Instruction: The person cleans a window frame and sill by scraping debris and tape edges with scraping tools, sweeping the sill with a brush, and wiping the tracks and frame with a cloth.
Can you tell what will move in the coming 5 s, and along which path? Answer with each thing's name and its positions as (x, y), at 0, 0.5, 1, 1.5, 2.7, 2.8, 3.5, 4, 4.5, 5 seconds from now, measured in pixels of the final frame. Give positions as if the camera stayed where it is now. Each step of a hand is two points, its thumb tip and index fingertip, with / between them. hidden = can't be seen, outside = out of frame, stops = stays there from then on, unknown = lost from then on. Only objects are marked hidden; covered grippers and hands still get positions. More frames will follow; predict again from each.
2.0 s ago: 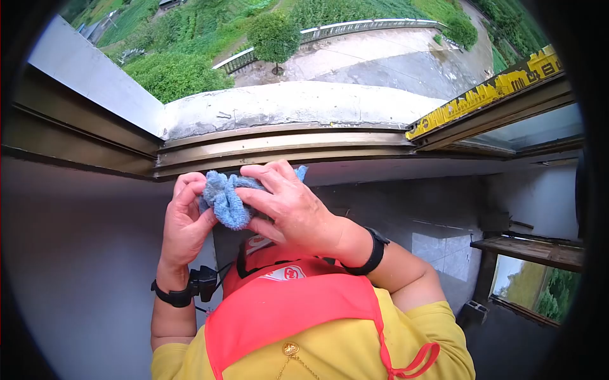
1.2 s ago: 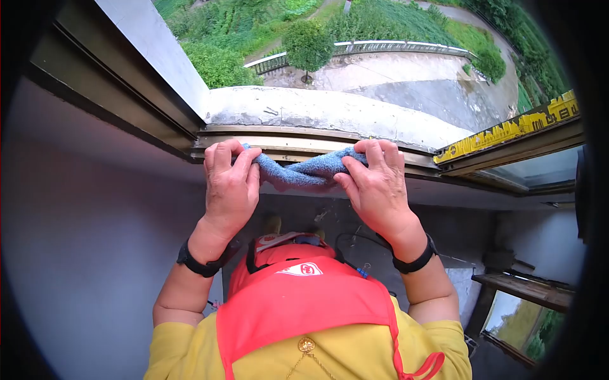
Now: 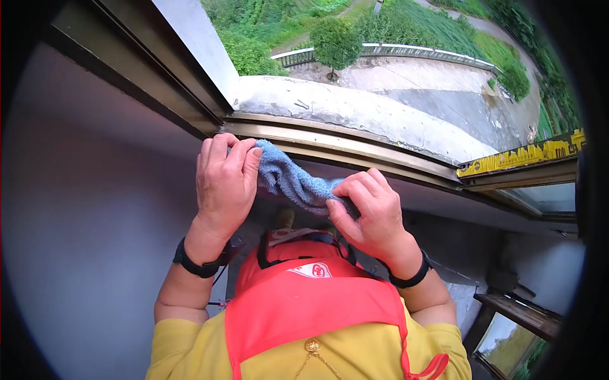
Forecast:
blue cleaning cloth: (295, 180) (360, 218) (349, 189) (363, 169) (353, 71) (352, 71) (333, 104) (311, 98) (311, 124) (305, 121)
left hand: (250, 151)/(251, 142) (247, 156)/(259, 143) (241, 153)/(265, 140) (237, 154)/(255, 139) (226, 56)/(222, 51) (235, 56)/(234, 53) (271, 91)/(270, 90) (239, 95)/(239, 89) (239, 150)/(245, 137) (236, 144)/(245, 130)
right hand: (335, 201)/(340, 197) (364, 223)/(370, 219) (377, 185)/(399, 192) (380, 152)/(394, 162) (445, 84)/(455, 42) (438, 96)/(440, 59) (399, 126)/(402, 119) (370, 122)/(374, 111) (348, 176)/(355, 160) (340, 159)/(345, 150)

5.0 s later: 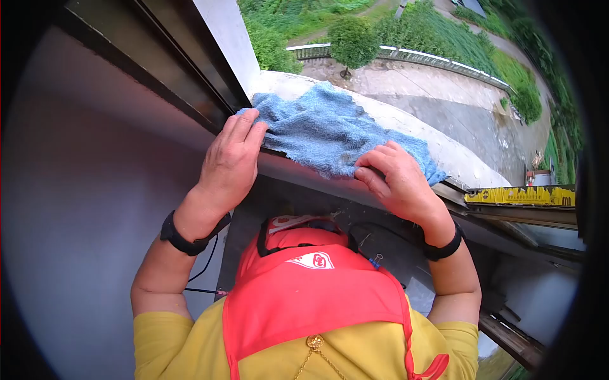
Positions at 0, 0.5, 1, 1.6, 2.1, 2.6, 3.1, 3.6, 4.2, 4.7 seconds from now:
blue cleaning cloth: (328, 131) (333, 138) (318, 120) (319, 120) (318, 135) (324, 126) (329, 117) (318, 129) (334, 107) (322, 118)
left hand: (253, 145)/(265, 131) (251, 152)/(256, 150) (259, 164)/(277, 146) (266, 153)/(271, 139) (245, 156)/(247, 153) (257, 133)/(263, 129) (268, 152)/(278, 145) (252, 167)/(255, 164) (274, 109)/(282, 107) (276, 168)/(288, 145)
right hand: (358, 174)/(364, 165) (363, 186)/(371, 173) (317, 175)/(326, 171) (290, 154)/(292, 155) (313, 168)/(320, 174) (347, 155)/(357, 153) (297, 186)/(302, 163) (314, 176)/(324, 170) (371, 70)/(360, 83) (365, 116)/(365, 127)

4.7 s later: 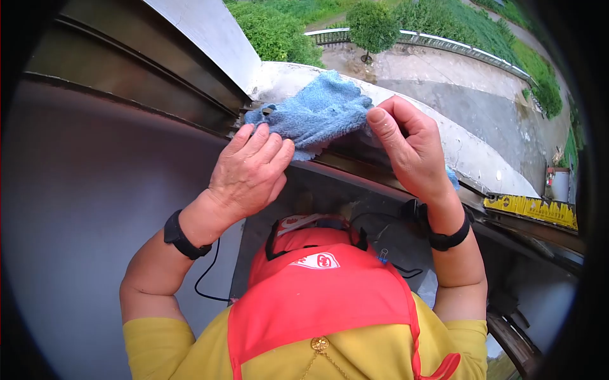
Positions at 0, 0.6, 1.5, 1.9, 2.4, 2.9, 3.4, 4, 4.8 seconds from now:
blue cleaning cloth: (322, 114) (323, 143) (378, 113) (352, 120) (370, 115) (397, 102) (448, 103) (473, 157) (454, 147)
left hand: (276, 168)/(288, 143) (246, 203)/(249, 199) (280, 101)/(286, 97) (319, 133)/(316, 134) (311, 113)/(301, 118) (384, 76)/(397, 90) (372, 59)/(375, 70) (363, 151)/(374, 151) (358, 148)/(364, 147)
right hand: (368, 112)/(370, 125) (360, 160)/(373, 157) (461, 128)/(451, 105) (412, 152)/(410, 141) (453, 167)/(441, 144) (407, 115)/(394, 102) (513, 92)/(500, 75) (482, 176)/(486, 164) (462, 182)/(476, 170)

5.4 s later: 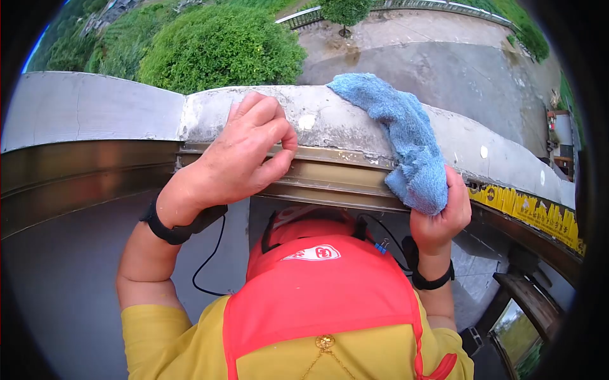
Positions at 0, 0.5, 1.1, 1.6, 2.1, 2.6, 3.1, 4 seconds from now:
blue cleaning cloth: (404, 133) (403, 132) (393, 158) (301, 141) (346, 144) (314, 129) (260, 72) (282, 144)
left hand: (285, 156)/(287, 151) (280, 170)/(287, 168) (352, 138)/(387, 102) (195, 154)/(200, 145) (272, 175)/(261, 177) (250, 161)/(243, 158) (174, 71)/(204, 56) (244, 178)/(237, 174)
right hand: (418, 181)/(441, 163) (410, 184)/(434, 163) (401, 162)/(405, 116) (391, 175)/(405, 156) (418, 191)/(438, 199) (270, 199)/(283, 189) (288, 73)/(297, 73) (333, 192)/(336, 158)

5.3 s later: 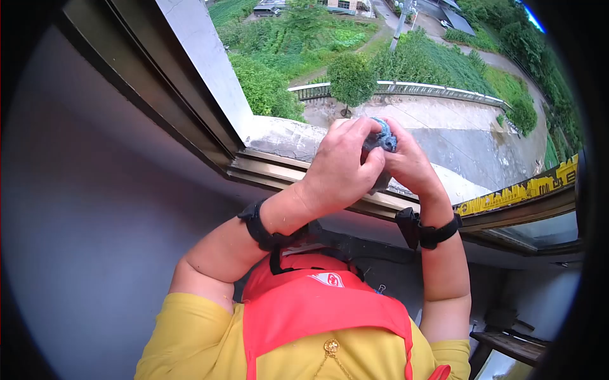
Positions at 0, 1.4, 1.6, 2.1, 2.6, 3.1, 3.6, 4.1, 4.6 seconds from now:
blue cleaning cloth: (380, 139) (337, 69) (417, 52) (369, 66) (342, 186) (445, 175) (434, 175) (476, 183) (482, 207)
left hand: (373, 144)/(374, 130) (260, 215)/(266, 215) (260, 212)/(265, 212) (254, 176)/(255, 167) (338, 163)/(355, 159) (456, 177)/(467, 177) (453, 171)/(464, 171) (481, 185)/(487, 183) (491, 193)/(493, 194)
right hand: (364, 152)/(368, 123) (346, 43)/(356, 44) (377, 19)/(364, 27) (381, 7)/(359, 7) (468, 238)/(472, 217) (498, 278)/(502, 270) (510, 191)/(511, 179) (507, 187)/(508, 181) (508, 195)/(508, 186)

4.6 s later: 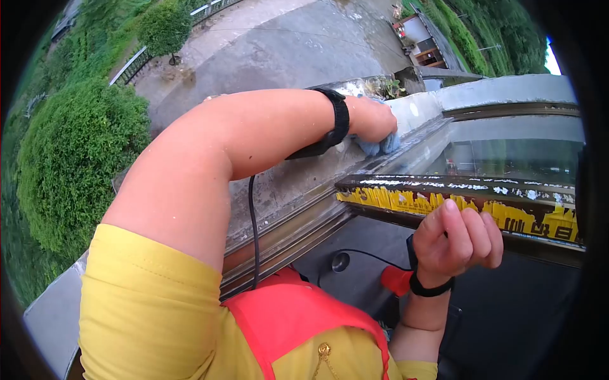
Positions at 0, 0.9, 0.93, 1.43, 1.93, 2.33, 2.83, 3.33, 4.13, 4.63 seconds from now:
blue cleaning cloth: (379, 141) (333, 194) (335, 195) (271, 235) (264, 200) (264, 186) (265, 184) (266, 185) (268, 184) (287, 249)
left hand: (386, 119)/(388, 114) (341, 198)/(335, 173) (334, 210)/(331, 185) (304, 204)/(290, 187) (334, 210)/(329, 204) (334, 203)/(328, 189) (338, 196)/(330, 185) (330, 201)/(332, 190) (331, 203)/(332, 192) (339, 218)/(328, 205)
right hand: (438, 200)/(441, 205) (456, 277)/(465, 281) (448, 273)/(456, 276) (407, 275)/(410, 276) (382, 277)/(385, 278) (380, 279)/(381, 279) (375, 279)/(377, 278) (375, 279)/(377, 279) (376, 280)/(377, 278) (365, 231)/(372, 224)

